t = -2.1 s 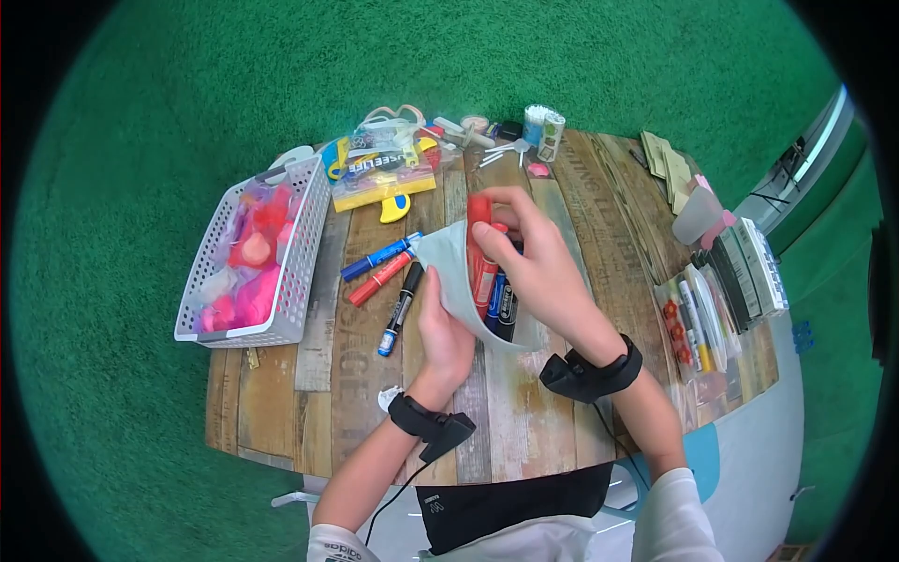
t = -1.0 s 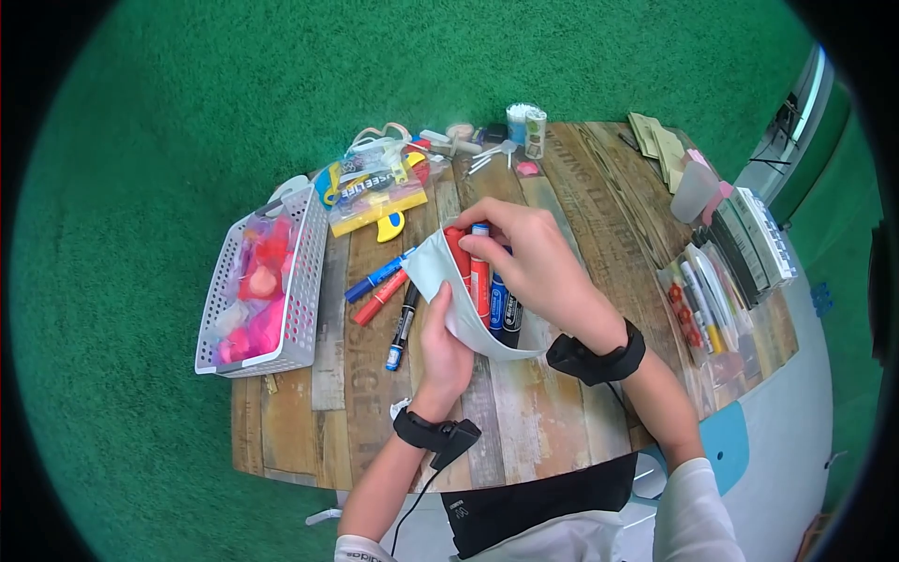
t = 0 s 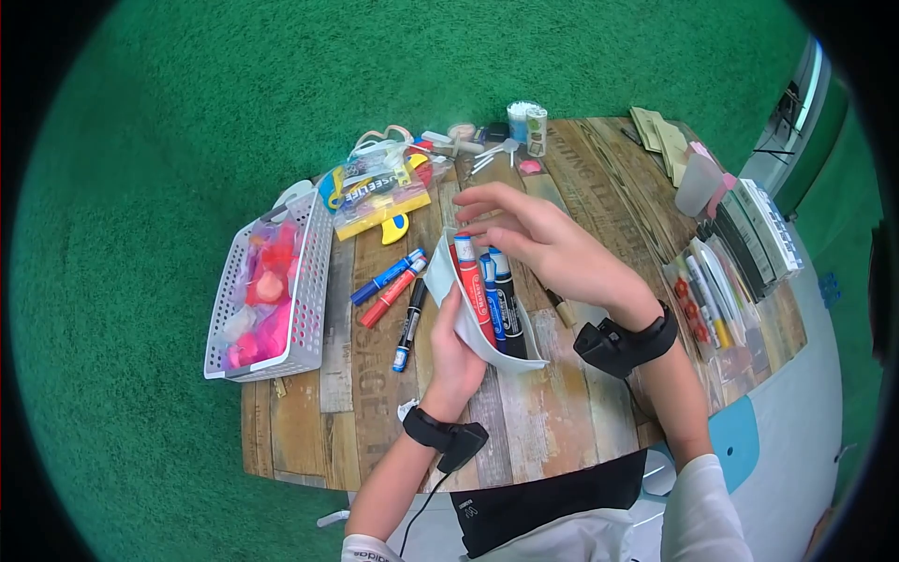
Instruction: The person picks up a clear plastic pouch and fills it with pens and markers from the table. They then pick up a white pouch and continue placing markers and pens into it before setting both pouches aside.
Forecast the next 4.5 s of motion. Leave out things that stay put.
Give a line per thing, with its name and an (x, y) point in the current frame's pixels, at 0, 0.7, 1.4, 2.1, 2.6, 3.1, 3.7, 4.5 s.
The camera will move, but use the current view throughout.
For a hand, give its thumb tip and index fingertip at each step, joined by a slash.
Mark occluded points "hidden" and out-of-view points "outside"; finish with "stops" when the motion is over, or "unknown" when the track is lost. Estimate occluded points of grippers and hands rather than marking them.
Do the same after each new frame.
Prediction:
white and clear plastic pouch: (475, 302) (480, 302) (490, 312) (491, 311) (488, 314) (477, 325) (490, 326) (473, 294)
red marker: (475, 291) (478, 310) (489, 331) (499, 353) (493, 347) (475, 331) (486, 322) (483, 322)
black marker with blue-white tip: (508, 303) (497, 313) (512, 333) (512, 342) (503, 337) (485, 326) (505, 325) (489, 303)
left hand: (451, 286)/(473, 266) (450, 290)/(479, 279) (476, 295)/(491, 282) (488, 289)/(500, 281) (482, 284)/(497, 283) (431, 284)/(472, 274) (449, 291)/(482, 275) (428, 280)/(463, 258)
right hand: (490, 231)/(461, 202) (477, 255)/(471, 211) (506, 278)/(479, 254) (501, 249)/(505, 252) (503, 247)/(513, 238) (484, 280)/(480, 248) (497, 283)/(464, 249) (487, 287)/(495, 275)

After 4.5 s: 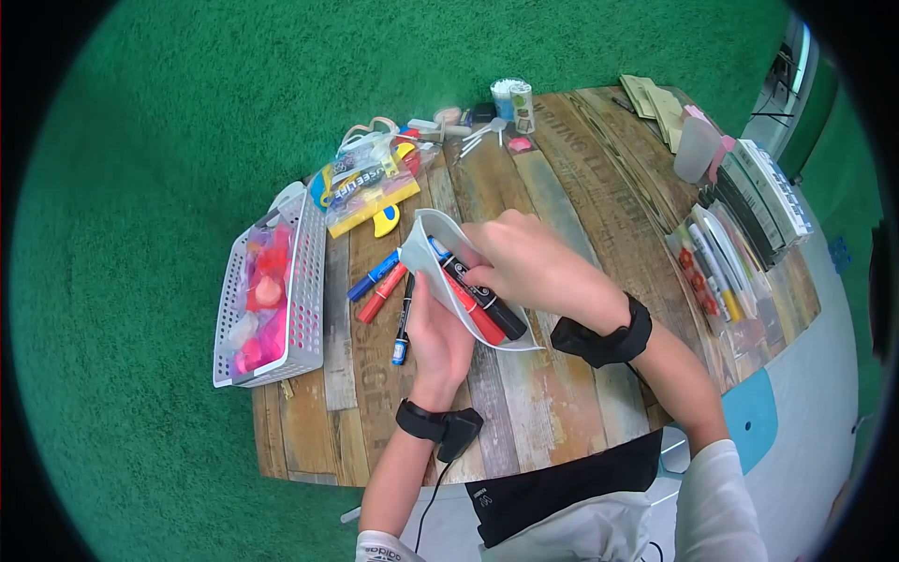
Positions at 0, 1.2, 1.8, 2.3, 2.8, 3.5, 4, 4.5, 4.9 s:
white and clear plastic pouch: (461, 281) (471, 282) (273, 323) (305, 352) (395, 289) (410, 280) (420, 285) (444, 282) (445, 285)
blue marker: (377, 274) (377, 274) (377, 274) (396, 230) (437, 149) (406, 250) (433, 288) (446, 282) (445, 286)
red marker: (384, 292) (384, 292) hidden hidden (469, 126) (429, 288) (409, 261) (450, 268) (463, 277)
black marker with blue-white tip: (405, 320) (405, 320) (394, 305) (387, 294) (491, 115) (418, 240) (421, 236) (467, 202) (434, 238)
red marker: (473, 309) (488, 323) (294, 349) (326, 378) (419, 321) hidden hidden hidden hidden
black marker with blue-white tip: (479, 289) (495, 312) (282, 323) (315, 353) (423, 308) hidden hidden hidden hidden
left hand: (413, 272)/(448, 245) (442, 268)/(476, 256) (238, 316)/(264, 294) (263, 349)/(302, 317) (344, 287)/(381, 269) (382, 280)/(406, 245) (388, 283)/(414, 248) (401, 281)/(427, 251) (398, 281)/(429, 250)
right hand: (474, 273)/(482, 260) (462, 279)/(474, 262) (407, 304)/(363, 294) (401, 289)/(383, 273) (429, 131)/(424, 113) (415, 270)/(431, 243) (420, 267)/(434, 236) (449, 174)/(438, 187) (424, 239)/(424, 219)

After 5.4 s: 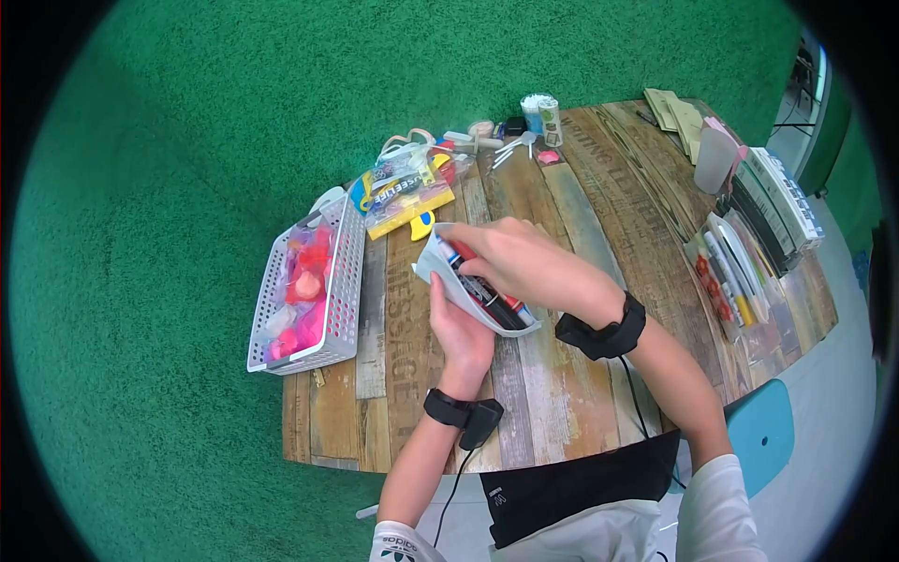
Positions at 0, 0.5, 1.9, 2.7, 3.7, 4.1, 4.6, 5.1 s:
white and clear plastic pouch: (471, 285) (478, 286) (474, 280) (432, 306) (421, 301) (429, 322) (431, 325) (426, 329)
red marker: (499, 288) (484, 276) (471, 264) hidden hidden hidden hidden hidden
left hand: (430, 274)/(457, 248) (448, 278)/(482, 262) (477, 283)/(446, 245) (485, 337)/(400, 252) (462, 311)/(388, 262) (479, 320)/(396, 275) (387, 310)/(414, 258) (437, 306)/(420, 252)
right hand: (469, 272)/(452, 236) (471, 281)/(475, 223) (493, 269)/(472, 228) (482, 331)/(473, 307) (480, 311)/(475, 288) (481, 346)/(475, 325) (489, 333)/(475, 320) (486, 346)/(475, 322)

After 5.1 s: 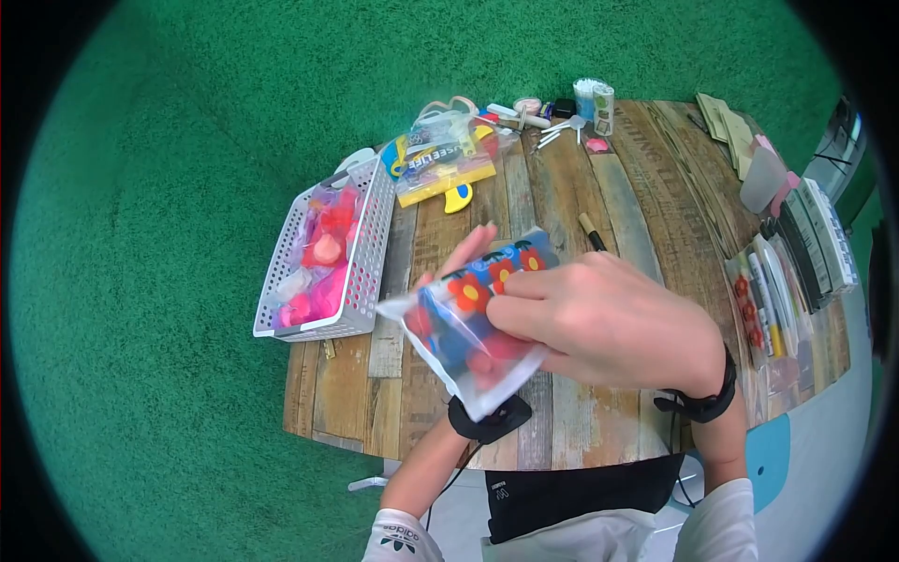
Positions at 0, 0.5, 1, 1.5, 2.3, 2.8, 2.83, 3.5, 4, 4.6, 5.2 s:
white and clear plastic pouch: (472, 320) (523, 288) (517, 282) (530, 273) (516, 273) (521, 274) (520, 274) (531, 279) (523, 279) (519, 278) (497, 272)
black marker with blue-white tip: hidden (523, 295) (511, 287) (524, 280) (517, 277) (530, 285) (529, 285) (533, 277) (509, 267) hidden hidden
black pen with gold caps: (593, 235) hidden hidden hidden (583, 213) (541, 238) (542, 243) (544, 259) (529, 258) (513, 246) (486, 239)
left hand: (494, 297)/(469, 229) (465, 258)/(533, 237) (487, 263)/(534, 252) (496, 259)/(532, 252) (475, 255)/(507, 240) (488, 256)/(517, 238) (488, 256)/(518, 238) (499, 257)/(530, 239) (494, 260)/(519, 240) (486, 259)/(514, 244) (462, 257)/(488, 243)
right hand: (538, 347)/(532, 320) (528, 269)/(544, 246) (519, 264)/(545, 263) (555, 227)/(562, 221) (578, 208)/(595, 216) (541, 237)/(542, 214) (540, 241)/(541, 218) (536, 248)/(538, 231) (538, 235)/(551, 234) (543, 271)/(539, 250) (511, 251)/(514, 237)

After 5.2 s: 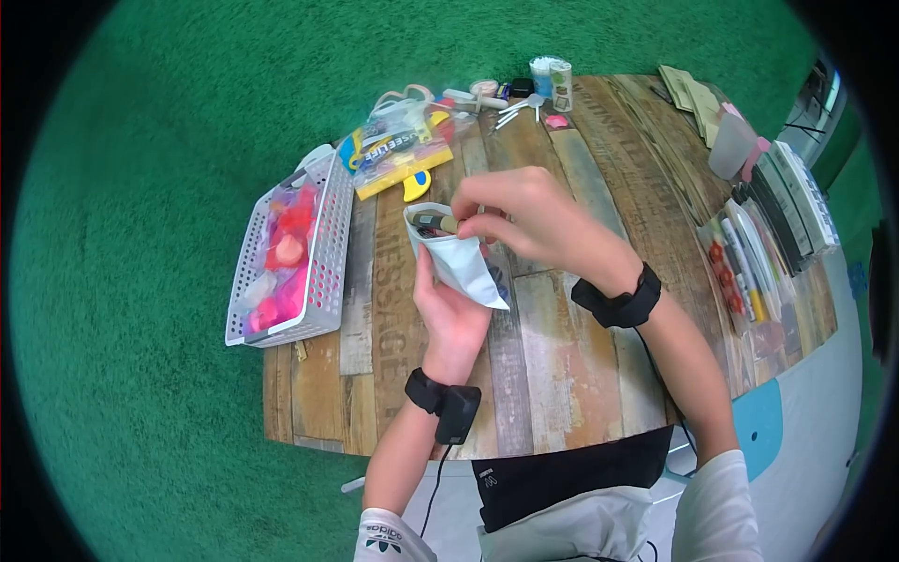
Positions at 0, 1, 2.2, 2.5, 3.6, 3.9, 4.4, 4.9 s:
white and clear plastic pouch: (455, 256) (447, 253) (442, 252) (447, 254) (460, 245) (465, 255) (450, 256) (401, 234)
black pen with gold caps: (438, 222) (436, 220) (429, 218) (432, 217) (487, 210) (505, 211) (545, 218) (553, 204)
left hand: (420, 244)/(445, 227) (413, 237)/(439, 213) (405, 237)/(436, 215) (411, 240)/(442, 221) (453, 228)/(460, 221) (467, 236)/(465, 231) (458, 255)/(433, 248) (407, 233)/(374, 227)
right hand: (465, 233)/(467, 217) (479, 241)/(473, 221) (467, 229)/(459, 220) (469, 234)/(462, 229) (497, 224)/(499, 208) (517, 232)/(519, 228) (550, 231)/(569, 219) (559, 217)/(580, 210)

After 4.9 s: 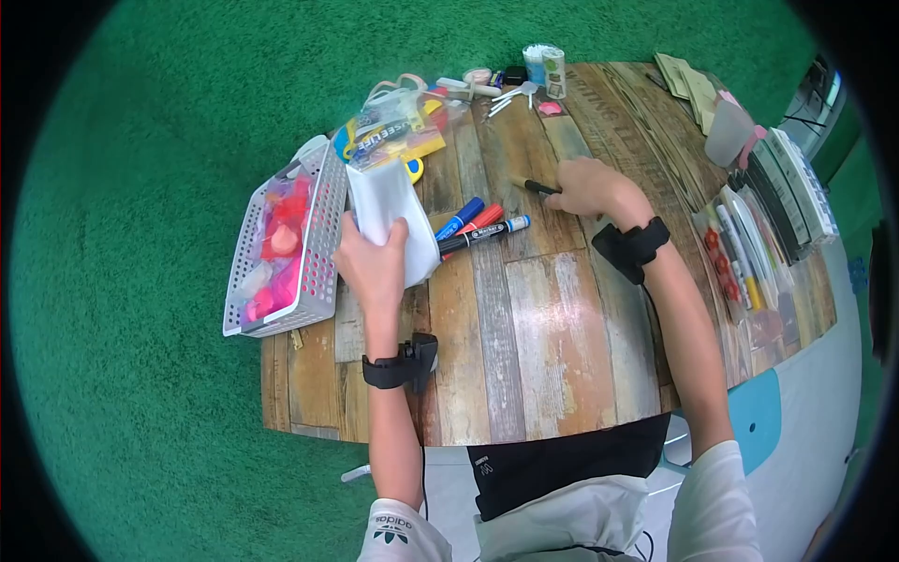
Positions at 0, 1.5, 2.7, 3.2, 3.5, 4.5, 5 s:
white and clear plastic pouch: (392, 221) (433, 237) (448, 228) (434, 217) (425, 215) (361, 248) (400, 227)
red marker: (475, 225) hidden hidden hidden hidden (441, 240) (481, 144)
black marker with blue-white tip: (482, 235) hidden hidden hidden hidden (446, 251) (497, 132)
black pen with gold caps: (545, 190) (443, 205) hidden hidden hidden (359, 239) (410, 234)
red marker: hidden (447, 250) hidden hidden hidden (369, 265) hidden
left hand: (398, 220)/(366, 215) (389, 225)/(424, 196) (425, 217)/(446, 197) (420, 217)/(440, 196) (421, 217)/(435, 194) (338, 232)/(359, 196) (351, 222)/(386, 206)
right hand: (551, 202)/(573, 196) (457, 229)/(467, 208) (462, 195)/(455, 182) (454, 208)/(464, 198) (447, 204)/(466, 198) (474, 251)/(448, 227) (461, 160)/(464, 149)

